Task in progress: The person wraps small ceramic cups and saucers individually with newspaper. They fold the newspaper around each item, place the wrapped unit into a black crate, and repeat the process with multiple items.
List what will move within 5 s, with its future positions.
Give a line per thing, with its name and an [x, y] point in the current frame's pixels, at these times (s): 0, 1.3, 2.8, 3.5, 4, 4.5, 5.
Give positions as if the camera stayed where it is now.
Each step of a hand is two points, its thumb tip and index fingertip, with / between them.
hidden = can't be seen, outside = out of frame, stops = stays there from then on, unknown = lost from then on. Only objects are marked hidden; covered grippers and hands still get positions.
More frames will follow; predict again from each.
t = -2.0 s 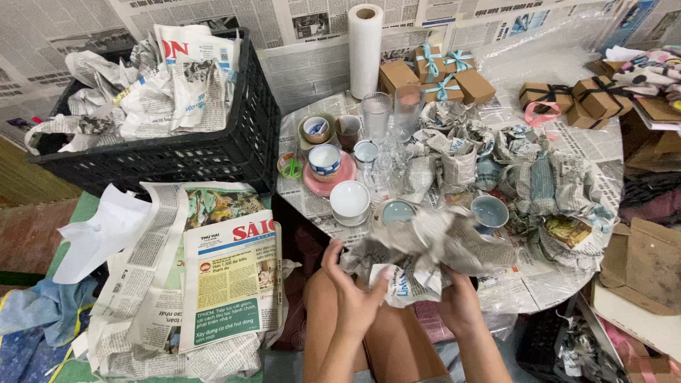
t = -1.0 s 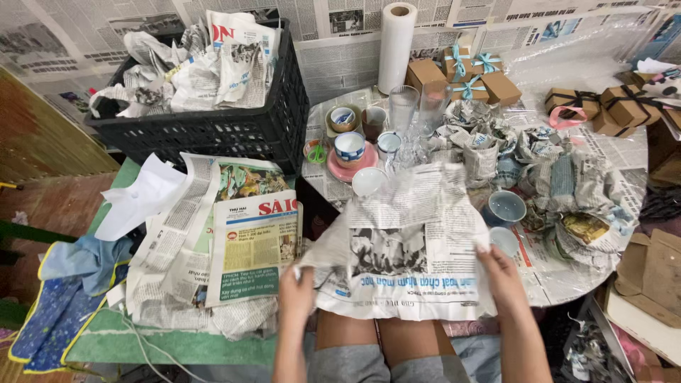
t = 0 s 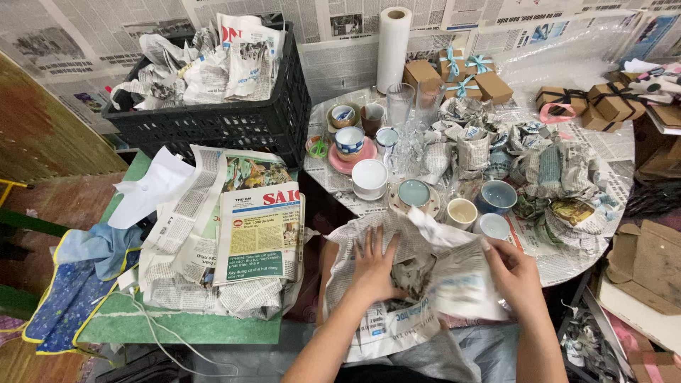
newspaper sheet with blue headline and photo: [415, 282] [363, 271] [392, 276] [394, 258] [383, 245] [399, 259] [413, 272]
left hand: [404, 299]/[395, 232] [325, 245]/[314, 236] [354, 255]/[359, 249] [361, 246]/[349, 210] [336, 244]/[359, 230] [377, 245]/[387, 241] [371, 255]/[382, 253]
right hand: [488, 251]/[484, 247] [406, 297]/[404, 299] [442, 246]/[427, 245] [425, 262]/[421, 250] [405, 290]/[400, 268] [423, 260]/[451, 219] [433, 266]/[427, 257]

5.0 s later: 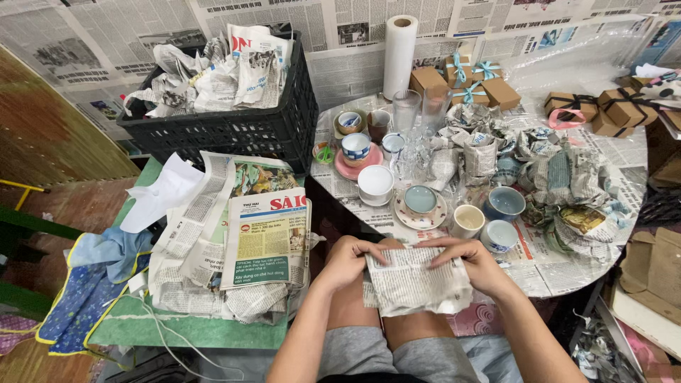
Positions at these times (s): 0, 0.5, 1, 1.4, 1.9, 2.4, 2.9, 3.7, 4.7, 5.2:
newspaper sheet with blue headline and photo: [417, 280] [410, 255] [407, 264] [351, 208] [261, 105] [256, 85] [255, 80] [259, 86] stops
crumpled newspaper wrapper: [480, 155] [480, 155] [480, 155] [480, 155] [480, 155] [480, 155] [480, 155] [460, 147] [465, 180] [414, 237]
left hand: [376, 262]/[387, 260] [392, 262]/[372, 224] [379, 257]/[378, 244] [360, 234]/[349, 210] [258, 115]/[260, 107] [254, 99]/[253, 92] [250, 92]/[246, 111] [354, 147]/[346, 120] [436, 176]/[440, 169] [410, 224]/[389, 218]
right hand: [438, 273]/[432, 265] [450, 258]/[433, 232] [417, 275]/[412, 256] [368, 248]/[356, 220] [290, 137]/[265, 115] [255, 115]/[259, 92] [254, 111]/[262, 110] [440, 127]/[451, 110] [474, 183]/[488, 173] [432, 233]/[453, 197]

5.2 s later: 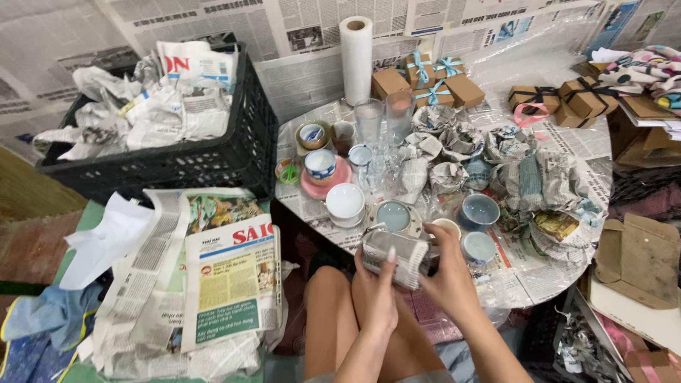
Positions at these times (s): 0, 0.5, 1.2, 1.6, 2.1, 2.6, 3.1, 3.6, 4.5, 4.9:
crumpled newspaper wrapper: [395, 256] [374, 271] [386, 281] [394, 279] [381, 295] [399, 311] [390, 306] [397, 315] [408, 318] [406, 310]
left hand: [387, 258]/[365, 247] [364, 278]/[341, 265] [357, 286]/[357, 271] [348, 283]/[375, 272] [335, 296]/[374, 275] [377, 310]/[365, 271] [366, 292]/[357, 268] [354, 289]/[365, 274] [380, 300]/[381, 293] [378, 287]/[372, 272]
right hand: [412, 268]/[430, 227] [406, 298]/[417, 262] [429, 304]/[432, 278] [433, 292]/[436, 273] [454, 339]/[441, 332] [412, 333]/[406, 294] [393, 341]/[402, 284] [394, 326]/[401, 288] [408, 329]/[410, 292] [404, 322]/[421, 287]

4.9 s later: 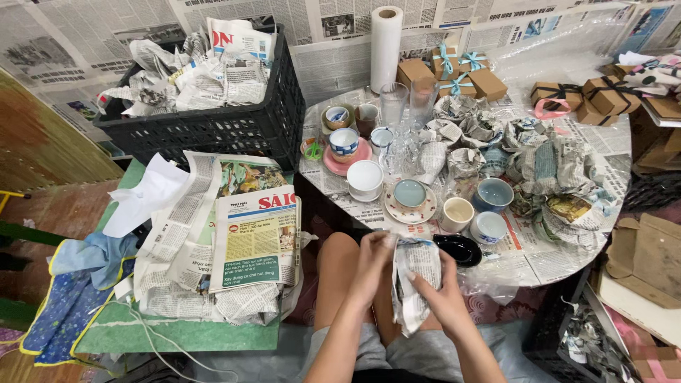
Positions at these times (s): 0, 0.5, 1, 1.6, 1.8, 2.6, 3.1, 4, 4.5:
crumpled newspaper wrapper: [414, 281] [410, 276] [400, 268] [403, 260] [406, 260] [409, 254] [388, 237] [390, 237] [397, 235]
white ceramic cup with dark lettering pattern: hidden hidden hidden hidden hidden [416, 267] [451, 255] [533, 234] [524, 223]
left hand: [391, 248]/[386, 237] [390, 254]/[403, 247] [380, 248]/[380, 239] [372, 245]/[392, 237] [368, 248]/[385, 237] [377, 253]/[374, 233] [350, 237]/[354, 229] [351, 231]/[348, 225] [356, 230]/[367, 224]
right hand: [413, 277]/[431, 251] [430, 263]/[421, 260] [425, 279]/[422, 260] [432, 275]/[450, 245] [439, 267]/[457, 244] [441, 264]/[426, 254] [488, 254]/[458, 245] [516, 242]/[534, 219] [509, 231]/[521, 214]

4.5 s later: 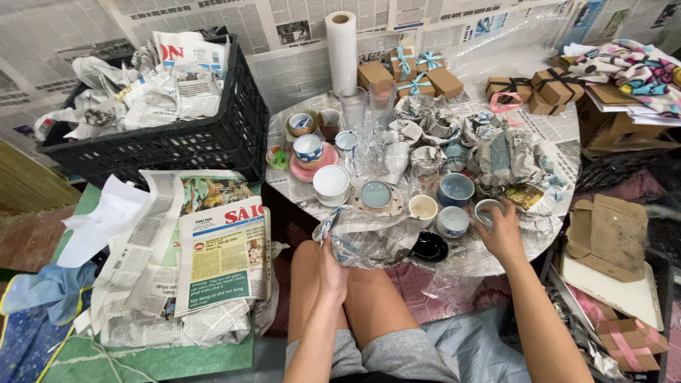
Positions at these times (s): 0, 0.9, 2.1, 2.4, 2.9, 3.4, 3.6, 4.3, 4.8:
crumpled newspaper wrapper: [368, 237] [383, 248] [359, 296] [358, 300] [380, 288] [385, 284] [387, 284] [393, 246] [391, 245]
left hand: [326, 237]/[338, 229] [362, 260]/[331, 221] [346, 272]/[358, 233] [358, 273]/[361, 237] [354, 262]/[361, 250] [373, 261]/[373, 254] [375, 267]/[372, 252] [373, 281]/[346, 241] [347, 249]/[347, 249]
right hand: [475, 223]/[485, 207] [420, 272]/[426, 236] [387, 278]/[376, 261] [388, 284]/[381, 259] [400, 264]/[396, 233] [400, 263]/[399, 232] [402, 254]/[399, 236] [432, 247]/[439, 232] [426, 255]/[421, 250]

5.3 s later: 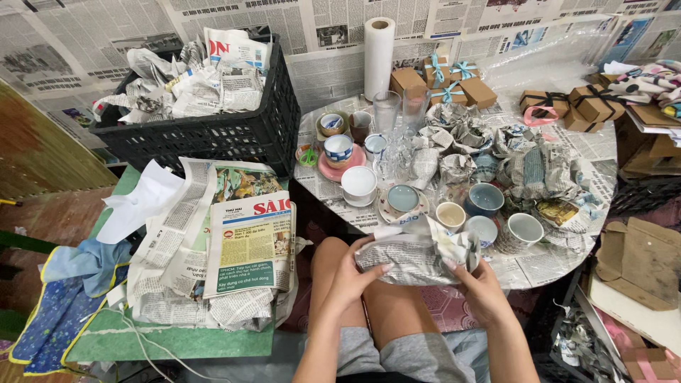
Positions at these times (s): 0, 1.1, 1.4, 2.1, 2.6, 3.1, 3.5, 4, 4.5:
crumpled newspaper wrapper: [417, 254] [410, 269] [414, 267] [346, 165] [224, 74] [234, 93] [235, 93] [236, 84] [236, 84]
left hand: [387, 268]/[377, 240] [380, 275]/[407, 260] [391, 274]/[402, 261] [286, 199]/[285, 181] [220, 92]/[211, 75] [243, 103]/[239, 116] [245, 125]/[243, 119] [247, 113]/[244, 104] [379, 180]/[381, 168]
right hand: [452, 267]/[454, 252] [434, 273]/[415, 262] [425, 273]/[422, 257] [360, 184]/[355, 164] [245, 76]/[224, 52] [250, 105]/[259, 99] [245, 106]/[254, 106] [299, 140]/[292, 125] [453, 170]/[449, 164]

